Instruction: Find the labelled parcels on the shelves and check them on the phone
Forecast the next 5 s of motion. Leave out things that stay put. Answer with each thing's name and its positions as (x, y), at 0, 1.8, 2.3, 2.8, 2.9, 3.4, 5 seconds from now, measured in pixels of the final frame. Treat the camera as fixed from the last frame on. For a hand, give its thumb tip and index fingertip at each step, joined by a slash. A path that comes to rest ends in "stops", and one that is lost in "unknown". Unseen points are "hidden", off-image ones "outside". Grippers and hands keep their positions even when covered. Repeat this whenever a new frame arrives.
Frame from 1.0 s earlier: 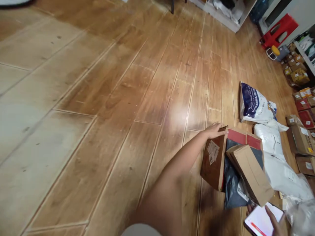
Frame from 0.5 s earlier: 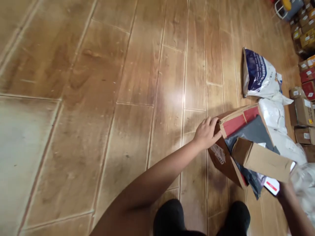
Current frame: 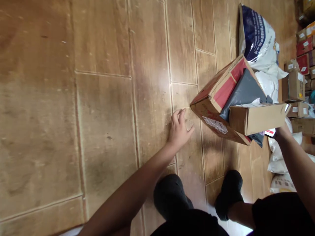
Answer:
open red-brown cardboard box filled with parcels: hidden (234, 113) (197, 117) outside outside outside hidden
smartphone: hidden hidden (219, 91) outside hidden hidden hidden
left hand: (193, 125)/(186, 108) (209, 96)/(204, 97) unknown

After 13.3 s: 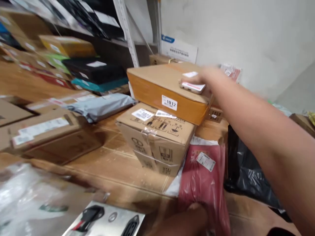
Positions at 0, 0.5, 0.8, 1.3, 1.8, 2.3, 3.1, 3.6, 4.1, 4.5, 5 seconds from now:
smartphone: hidden hidden (260, 184) (239, 187) (243, 199) (237, 192) (236, 190) (236, 192) (235, 190) stops

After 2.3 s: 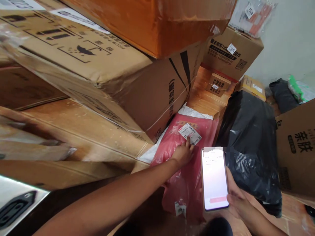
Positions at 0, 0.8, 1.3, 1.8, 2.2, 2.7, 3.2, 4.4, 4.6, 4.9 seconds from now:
left hand: (192, 153)/(192, 147) (204, 155)/(197, 168) (187, 156)/(193, 146) (190, 159)/(191, 145) (191, 160)/(191, 145) (192, 159)/(192, 145) (192, 159)/(192, 145) (192, 161)/(190, 143) stops
right hand: (226, 197)/(216, 163) (225, 193)/(219, 161) (224, 194)/(217, 162) (224, 192)/(217, 161) (222, 188)/(216, 160) (222, 192)/(214, 160) (222, 190)/(216, 159) (220, 195)/(214, 160) (216, 200)/(214, 161) (213, 196)/(216, 162)

